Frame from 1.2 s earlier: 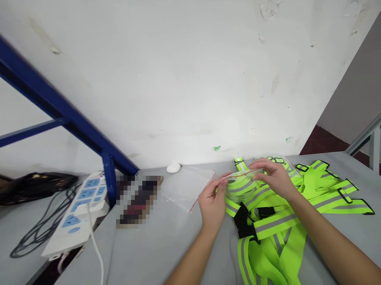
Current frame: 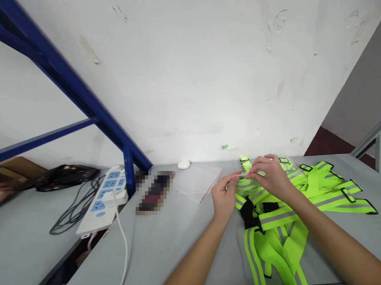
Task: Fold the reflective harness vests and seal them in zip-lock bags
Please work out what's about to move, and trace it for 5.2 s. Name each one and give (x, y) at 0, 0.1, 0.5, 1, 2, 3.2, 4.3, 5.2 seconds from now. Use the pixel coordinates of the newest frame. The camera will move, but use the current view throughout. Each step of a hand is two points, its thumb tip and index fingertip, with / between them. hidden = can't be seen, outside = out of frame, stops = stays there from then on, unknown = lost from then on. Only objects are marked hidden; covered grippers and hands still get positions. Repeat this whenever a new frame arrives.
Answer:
zip-lock bag with folded vest: (247, 188) (248, 186) (246, 185) (245, 188) (243, 186) (240, 150) (289, 159) (282, 161)
left hand: (237, 176)/(241, 176) (236, 176)/(241, 175) (235, 175)/(239, 172) (238, 177)/(240, 174) (234, 175)/(236, 175) (217, 130)/(218, 137) (286, 153)/(285, 148) (285, 169)/(283, 152)
right hand: (245, 173)/(250, 178) (244, 175)/(248, 177) (242, 174)/(245, 175) (240, 168)/(238, 175) (239, 172)/(241, 176) (317, 165)/(316, 169) (276, 164)/(273, 164) (282, 165)/(286, 156)

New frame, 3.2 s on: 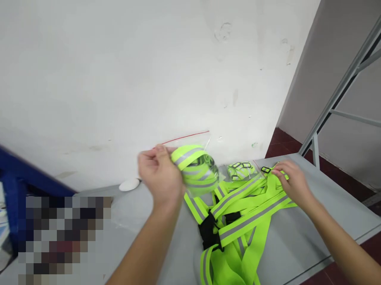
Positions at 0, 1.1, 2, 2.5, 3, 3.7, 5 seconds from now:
zip-lock bag with folded vest: (195, 166) (253, 166) (248, 168) (242, 168) (237, 169) stops
neon reflective harness vest: (229, 241) (229, 241) (229, 241) (229, 241) (233, 235) (233, 235) (243, 212)
left hand: (160, 146)/(162, 154) (248, 160)/(248, 155) (249, 176)/(248, 159) (245, 177)/(243, 158) (201, 222)/(199, 230) (206, 221)/(215, 204) (193, 193)/(193, 192)
right hand: (272, 171)/(272, 175) (240, 172)/(237, 173) (247, 171)/(250, 162) (243, 174)/(246, 159) outside/(204, 255) outside (292, 244)/(305, 230)

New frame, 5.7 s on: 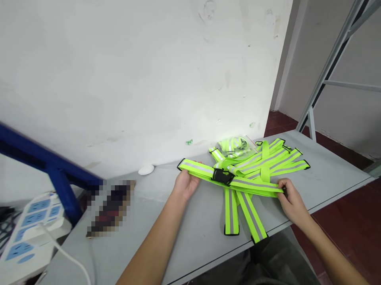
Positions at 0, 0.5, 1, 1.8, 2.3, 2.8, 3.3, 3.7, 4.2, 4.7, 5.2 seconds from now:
neon reflective harness vest: (232, 180) (228, 186) (225, 189) (216, 187) (227, 177) (233, 172) (241, 189) (238, 187) (240, 172) (235, 182) (232, 177)
left hand: (193, 163)/(194, 161) (183, 171)/(179, 168) (181, 171)/(182, 167) (180, 163)/(184, 161) (233, 193)/(239, 181) (201, 178)/(205, 166) (196, 181)/(199, 174) (196, 184)/(198, 173) (199, 159)/(196, 157) (203, 170)/(201, 158) (207, 159)/(200, 160)
right hand: (279, 191)/(278, 189) (274, 198)/(264, 190) (269, 211)/(263, 199) (207, 185)/(212, 189) (234, 154)/(236, 161) (260, 141)/(262, 146) (267, 205)/(266, 193) (266, 193)/(263, 192) (274, 170)/(278, 173) (259, 191)/(262, 173) (247, 181)/(240, 167)

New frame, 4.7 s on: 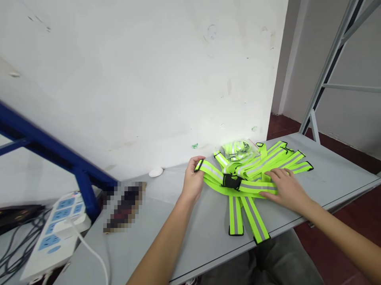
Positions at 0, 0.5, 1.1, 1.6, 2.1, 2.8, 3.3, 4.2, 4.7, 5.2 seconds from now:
neon reflective harness vest: (238, 184) (234, 177) (244, 167) (237, 164) (236, 171) (244, 167) (241, 169) (240, 170) (241, 171) (231, 177)
left hand: (207, 170)/(205, 160) (210, 160)/(204, 161) (208, 167)/(203, 160) (194, 158)/(195, 156) (197, 159)/(194, 160) (203, 174)/(204, 163) (194, 163)/(195, 163) (193, 170)/(181, 165) (190, 168)/(180, 164) (189, 173)/(186, 177)
right hand: (261, 192)/(264, 174) (249, 181)/(242, 168) (288, 168)/(276, 157) (288, 170)/(280, 161) (282, 177)/(274, 173) (283, 166)/(278, 162) (280, 167)/(277, 163) (282, 175)/(275, 168) (282, 176)/(278, 167) (268, 176)/(269, 173)

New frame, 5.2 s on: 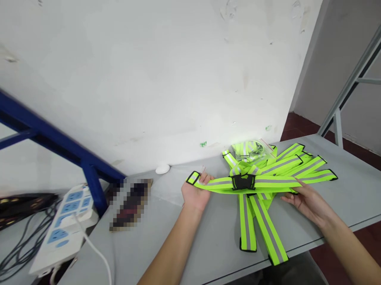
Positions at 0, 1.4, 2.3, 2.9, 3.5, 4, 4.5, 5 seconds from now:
neon reflective harness vest: (245, 184) (242, 201) (226, 194) (225, 193) (228, 195) (227, 196) (227, 196) (225, 191)
left hand: (199, 175)/(196, 180) (231, 205)/(236, 189) (213, 192)/(211, 190) (213, 185)/(207, 186) (220, 186)/(217, 180) (220, 185)/(213, 173) (229, 189)/(217, 174) (229, 192)/(218, 173)
right hand: (288, 186)/(288, 181) (267, 243)/(266, 218) (226, 195)/(225, 192) (226, 192)/(223, 188) (227, 190)/(224, 185) (230, 194)/(225, 188) (232, 187)/(220, 184) (235, 191)/(226, 191)

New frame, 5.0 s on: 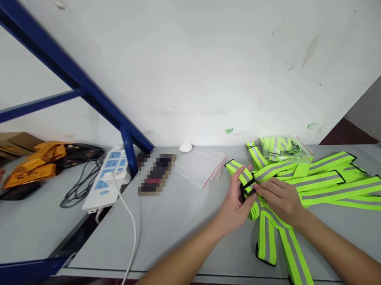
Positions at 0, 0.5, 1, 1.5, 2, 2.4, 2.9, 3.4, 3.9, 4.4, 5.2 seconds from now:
neon reflective harness vest: (251, 190) (250, 189) (248, 187) (244, 183) (242, 187) (240, 184) (239, 183) (238, 178) (243, 183) (240, 180) (240, 179)
left hand: (257, 193)/(245, 167) (250, 184)/(236, 162) (249, 189)/(245, 173) (246, 179)/(226, 164) (240, 172)/(234, 168) (234, 171)/(229, 166) unknown
right hand: (262, 193)/(251, 190) (255, 178)/(249, 178) (227, 162)/(236, 167) (237, 137)/(238, 137) (245, 166)/(237, 162) (241, 210)/(232, 208) (245, 207)/(240, 209) (244, 198)/(237, 198) (251, 191)/(240, 172) (246, 200)/(240, 198) (244, 193)/(243, 194)

